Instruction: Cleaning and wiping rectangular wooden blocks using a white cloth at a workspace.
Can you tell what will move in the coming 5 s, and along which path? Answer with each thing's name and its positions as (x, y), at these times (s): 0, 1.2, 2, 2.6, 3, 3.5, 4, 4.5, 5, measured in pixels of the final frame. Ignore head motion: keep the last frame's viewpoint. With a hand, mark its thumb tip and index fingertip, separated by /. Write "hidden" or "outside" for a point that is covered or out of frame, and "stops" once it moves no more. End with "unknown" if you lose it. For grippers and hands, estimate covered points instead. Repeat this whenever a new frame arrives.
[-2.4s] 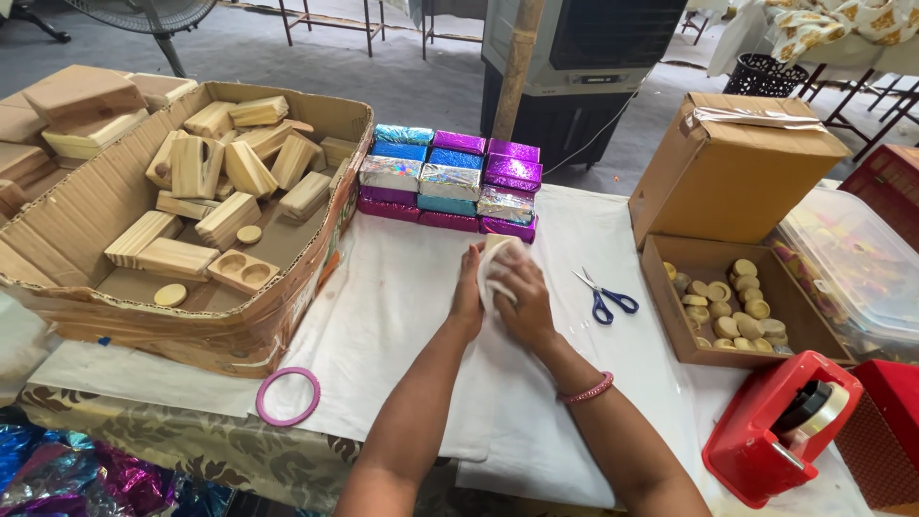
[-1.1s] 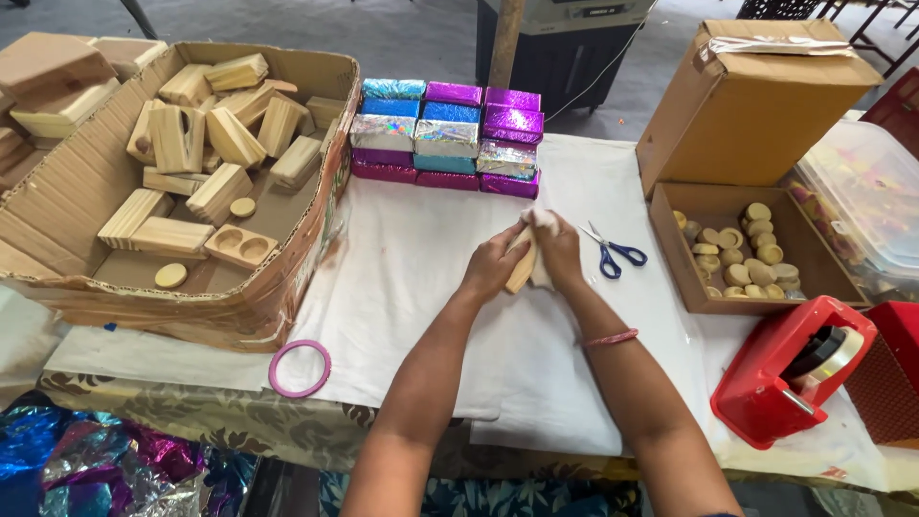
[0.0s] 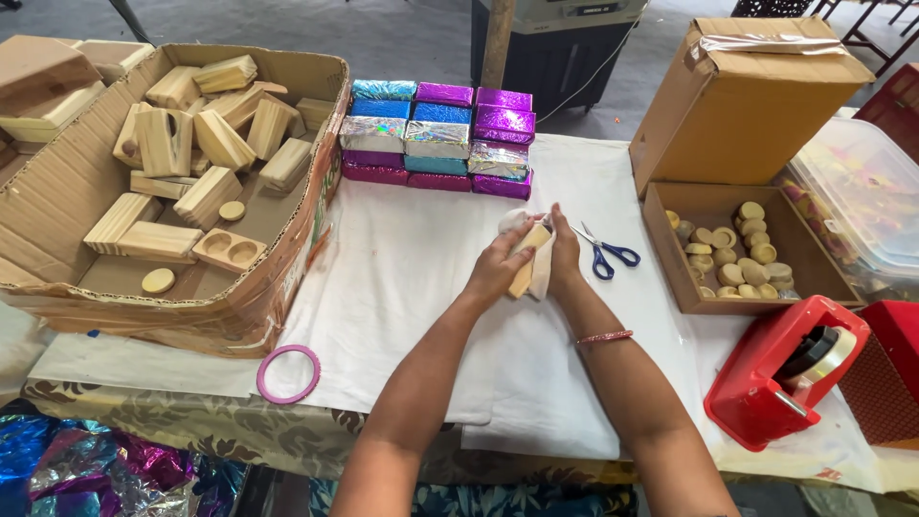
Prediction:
rectangular wooden block: (528, 258) (521, 252) (475, 218) (490, 241) (457, 228) (507, 260) (513, 262) (455, 216) (510, 251)
white wiping cloth: (537, 251) (540, 234) (477, 239) (495, 250) (477, 278) (532, 252) (544, 253) (495, 252) (537, 229)
left hand: (532, 248)/(531, 218) (518, 240)/(520, 217) (458, 216)/(474, 209) (470, 208)/(500, 212) (431, 209)/(452, 208) (513, 242)/(522, 239) (524, 251)/(525, 243) (441, 209)/(439, 198) (513, 231)/(523, 237)
right hand: (558, 207)/(534, 217) (544, 224)/(560, 191) (470, 262)/(466, 231) (482, 241)/(500, 197) (473, 284)/(460, 270) (526, 217)/(513, 210) (565, 199)/(556, 217) (492, 248)/(487, 222) (547, 205)/(544, 190)

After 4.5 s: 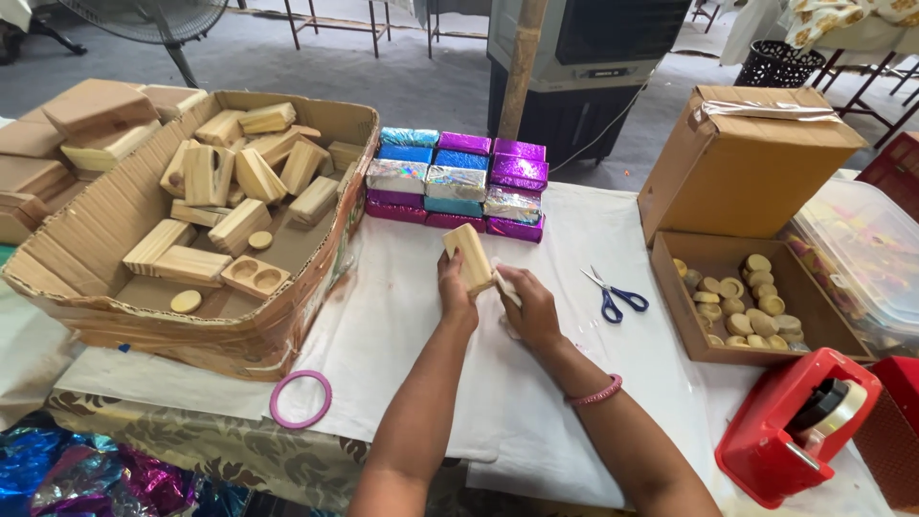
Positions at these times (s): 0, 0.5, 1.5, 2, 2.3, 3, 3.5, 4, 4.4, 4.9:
rectangular wooden block: (470, 258) (521, 294) (491, 256) (534, 286) (506, 257) (493, 260) (472, 262) (464, 260) (517, 299) (492, 261)
white wiping cloth: (507, 294) (547, 274) (501, 289) (576, 275) (515, 260) (509, 265) (504, 313) (510, 276) (531, 255) (506, 262)
left hand: (456, 251)/(455, 241) (524, 275)/(534, 280) (479, 251)/(497, 247) (525, 271)/(537, 273) (491, 257)/(494, 244) (485, 252)/(492, 237) (459, 249)/(470, 240) (447, 252)/(460, 241) (510, 264)/(527, 269) (495, 263)/(481, 244)
right hand: (504, 290)/(500, 265) (557, 252)/(554, 237) (506, 280)/(506, 252) (597, 248)/(604, 249) (506, 273)/(541, 241) (512, 282)/(537, 244) (496, 297)/(511, 305) (517, 285)/(517, 276) (515, 275)/(519, 250) (511, 272)/(524, 240)

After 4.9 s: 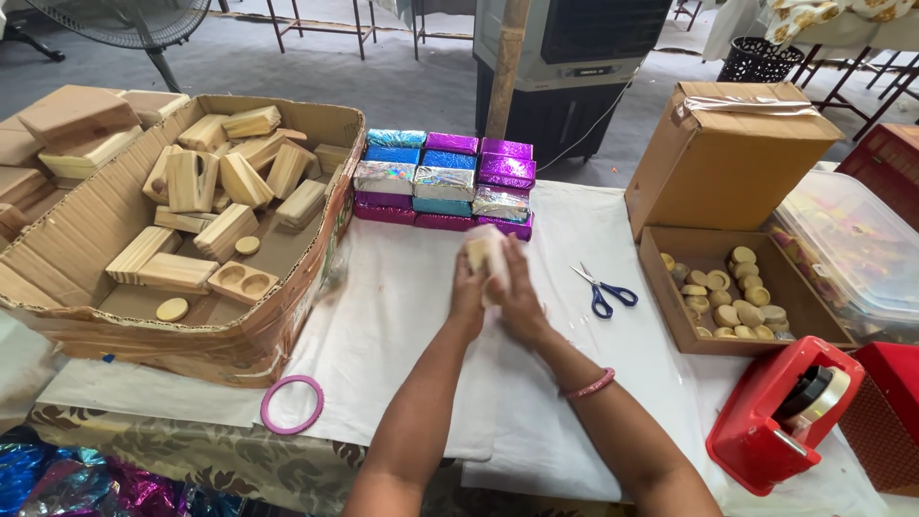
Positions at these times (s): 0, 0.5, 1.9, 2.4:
rectangular wooden block: (482, 258) (477, 263) (484, 250) (507, 260)
white wiping cloth: (495, 258) (509, 281) (495, 294) (533, 288)
left hand: (485, 260)/(471, 242) (462, 248)/(447, 246) (477, 253)/(464, 230) (507, 269)/(488, 240)
right hand: (501, 269)/(513, 237) (483, 280)/(487, 257) (495, 268)/(502, 260) (550, 248)/(534, 248)

